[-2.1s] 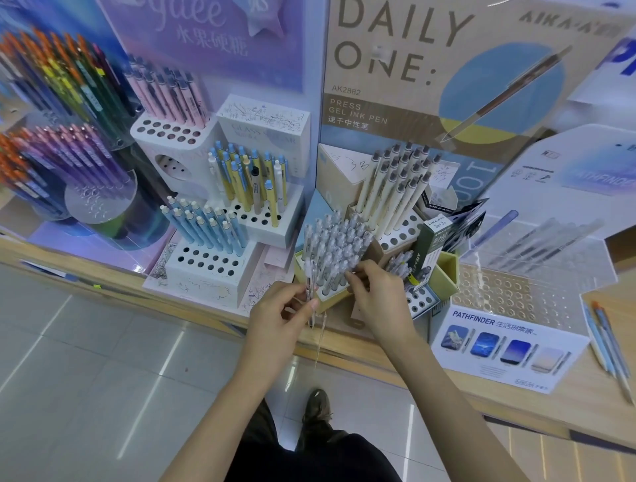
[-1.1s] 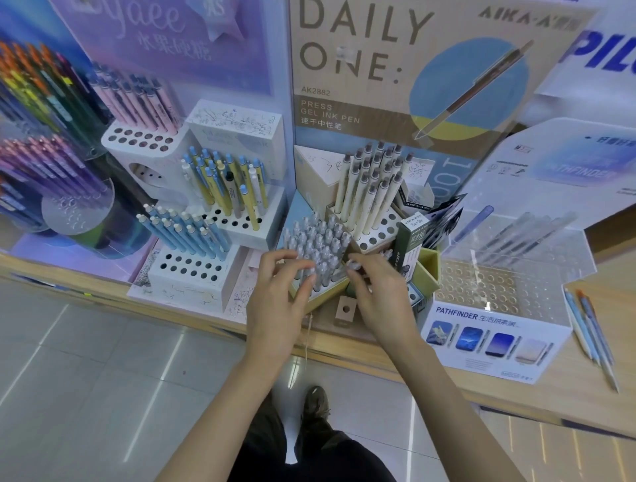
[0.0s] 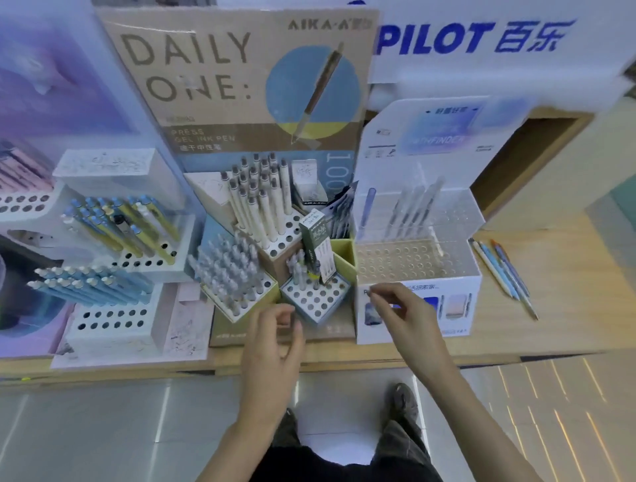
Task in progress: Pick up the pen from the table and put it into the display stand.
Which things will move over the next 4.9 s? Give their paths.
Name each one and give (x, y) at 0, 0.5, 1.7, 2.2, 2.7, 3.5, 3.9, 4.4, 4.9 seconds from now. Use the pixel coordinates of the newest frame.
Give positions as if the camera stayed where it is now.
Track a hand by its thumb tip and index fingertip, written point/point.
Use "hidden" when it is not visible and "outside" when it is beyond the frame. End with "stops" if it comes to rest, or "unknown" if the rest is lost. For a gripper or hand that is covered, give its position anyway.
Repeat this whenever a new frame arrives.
light blue pen: (499, 270) (499, 270) (512, 265) (451, 258) (283, 328) (193, 336) (184, 325) (185, 322) (179, 330)
white pen: (492, 269) (492, 269) (508, 257) (442, 254) (278, 304) (193, 307) (182, 299) (183, 296) (176, 303)
blue pen with orange top: (511, 267) (511, 267) (523, 254) (454, 237) (291, 305) (195, 300) (184, 289) (183, 286) (176, 294)
silver-grey pen: (521, 293) (521, 293) (523, 303) (489, 283) (345, 321) (282, 268) (273, 264) (268, 264) (273, 268)
left hand: (297, 324)/(295, 309) (505, 291)/(498, 280) (532, 254)/(536, 266) (460, 231)/(485, 240) (288, 294)/(326, 311) (203, 307)/(221, 315) (194, 296)/(211, 304) (194, 292)/(211, 300) (187, 300)/(207, 304)
right hand: (372, 297)/(367, 293) (565, 286)/(556, 283) (545, 248)/(533, 254) (481, 244)/(467, 256) (346, 321)/(343, 326) (273, 260)/(277, 261) (266, 273)/(264, 263) (265, 265)/(258, 256) (271, 269)/(264, 259)

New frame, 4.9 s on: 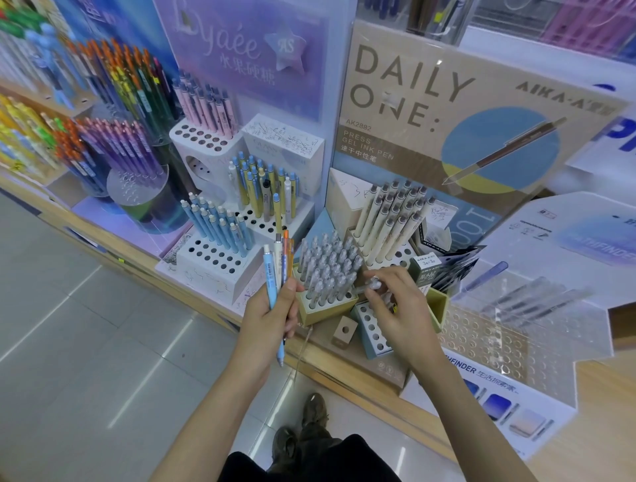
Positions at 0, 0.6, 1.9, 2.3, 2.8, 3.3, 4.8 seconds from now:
light blue pen: (273, 299) (276, 303) (208, 268) (48, 229) outside outside (27, 115)
white pen: (278, 274) (282, 278) (219, 251) (59, 215) (4, 179) (1, 152) (37, 112)
blue pen with orange top: (286, 268) (289, 271) (253, 252) (121, 187) (75, 165) (87, 151) (30, 77)
left hand: (291, 278)/(304, 290) (296, 281)/(307, 293) (225, 259)/(240, 262) (71, 221)/(80, 229) (7, 187)/outside (3, 161)/outside (44, 120)/(42, 116)
right hand: (368, 288)/(363, 274) (364, 272)/(366, 267) (266, 224)/(268, 222) (146, 170)/(133, 167) (81, 160)/(78, 157) (87, 155)/(85, 147) (42, 70)/(32, 52)

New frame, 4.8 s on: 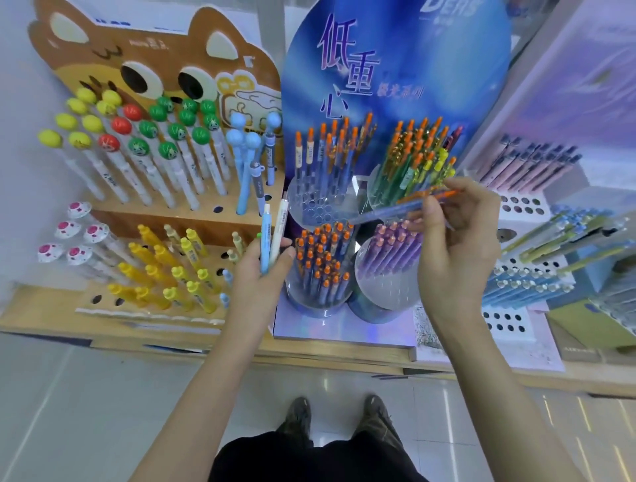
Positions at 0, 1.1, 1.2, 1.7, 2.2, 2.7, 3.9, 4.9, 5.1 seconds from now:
light blue pen: (265, 248) (253, 218) (254, 218) (248, 214) (245, 211) (242, 208) (499, 270) (543, 301) (547, 300)
white pen: (277, 238) (268, 206) (268, 205) (261, 203) (258, 199) (255, 197) (553, 277) outside outside
blue pen with orange top: (397, 208) (335, 169) (332, 165) (329, 163) (328, 164) (314, 166) hidden hidden hidden
left hand: (290, 246)/(291, 243) (276, 216)/(279, 217) (276, 215)/(280, 216) (272, 211)/(275, 213) (266, 208)/(272, 204) (264, 205)/(268, 207) (499, 263)/(512, 255) (554, 303)/(549, 306) (557, 304)/(556, 307)
right hand: (432, 195)/(442, 176) (346, 151)/(349, 139) (339, 150)/(345, 134) (336, 148)/(338, 137) (334, 151)/(336, 141) (314, 147)/(319, 133) (564, 263)/(576, 248) outside outside

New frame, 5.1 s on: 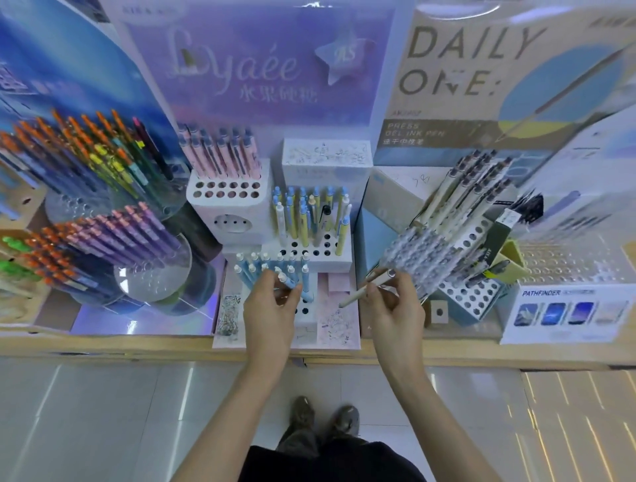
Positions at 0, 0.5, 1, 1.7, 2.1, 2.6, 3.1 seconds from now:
white pen: (367, 289) (373, 292) (397, 294) (508, 252) (543, 188) (505, 189) (487, 200)
left hand: (298, 285)/(288, 288) (294, 285)/(283, 288) (302, 284)/(295, 286) (334, 296)/(305, 278) (476, 262)/(456, 241) (459, 264)/(442, 240) (459, 263)/(445, 241)
right hand: (372, 284)/(372, 272) (376, 286)/(377, 279) (405, 286)/(399, 284) (520, 238)/(540, 237) (549, 177)/(560, 170) (508, 176)/(507, 171) (486, 202)/(488, 201)

